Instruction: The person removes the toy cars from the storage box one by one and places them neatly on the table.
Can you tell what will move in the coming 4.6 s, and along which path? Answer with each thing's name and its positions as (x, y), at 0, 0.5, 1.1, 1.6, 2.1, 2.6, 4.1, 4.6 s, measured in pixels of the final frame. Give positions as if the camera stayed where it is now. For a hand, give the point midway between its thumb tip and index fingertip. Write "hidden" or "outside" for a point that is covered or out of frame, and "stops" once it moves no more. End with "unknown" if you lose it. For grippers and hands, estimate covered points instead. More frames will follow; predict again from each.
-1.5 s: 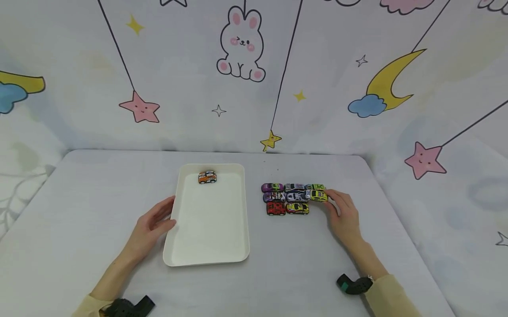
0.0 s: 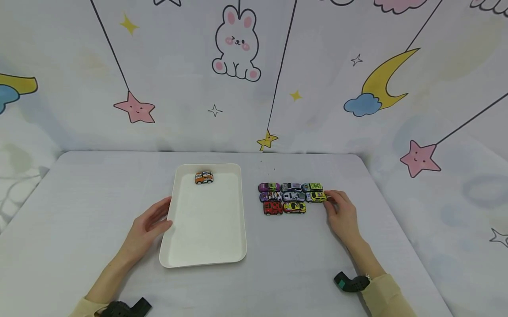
orange and white toy car: (204, 177) (204, 177) (204, 177) (204, 177) (204, 177) (204, 177) (205, 183) (209, 190)
right hand: (327, 198) (329, 198) (310, 196) (273, 204) (231, 218) (218, 210) (208, 184) (211, 192)

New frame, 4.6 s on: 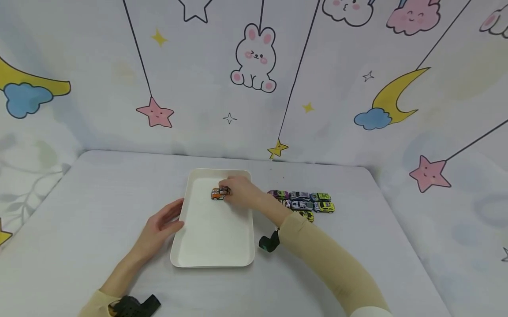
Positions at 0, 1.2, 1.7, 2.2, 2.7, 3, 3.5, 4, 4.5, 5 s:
orange and white toy car: (220, 193) (230, 204) (238, 200) (250, 200) (263, 203) (276, 205) (301, 211) (320, 213) (326, 216) (325, 217)
right hand: (222, 195) (234, 205) (241, 202) (254, 203) (268, 205) (281, 208) (309, 213) (327, 215) (334, 216) (331, 218)

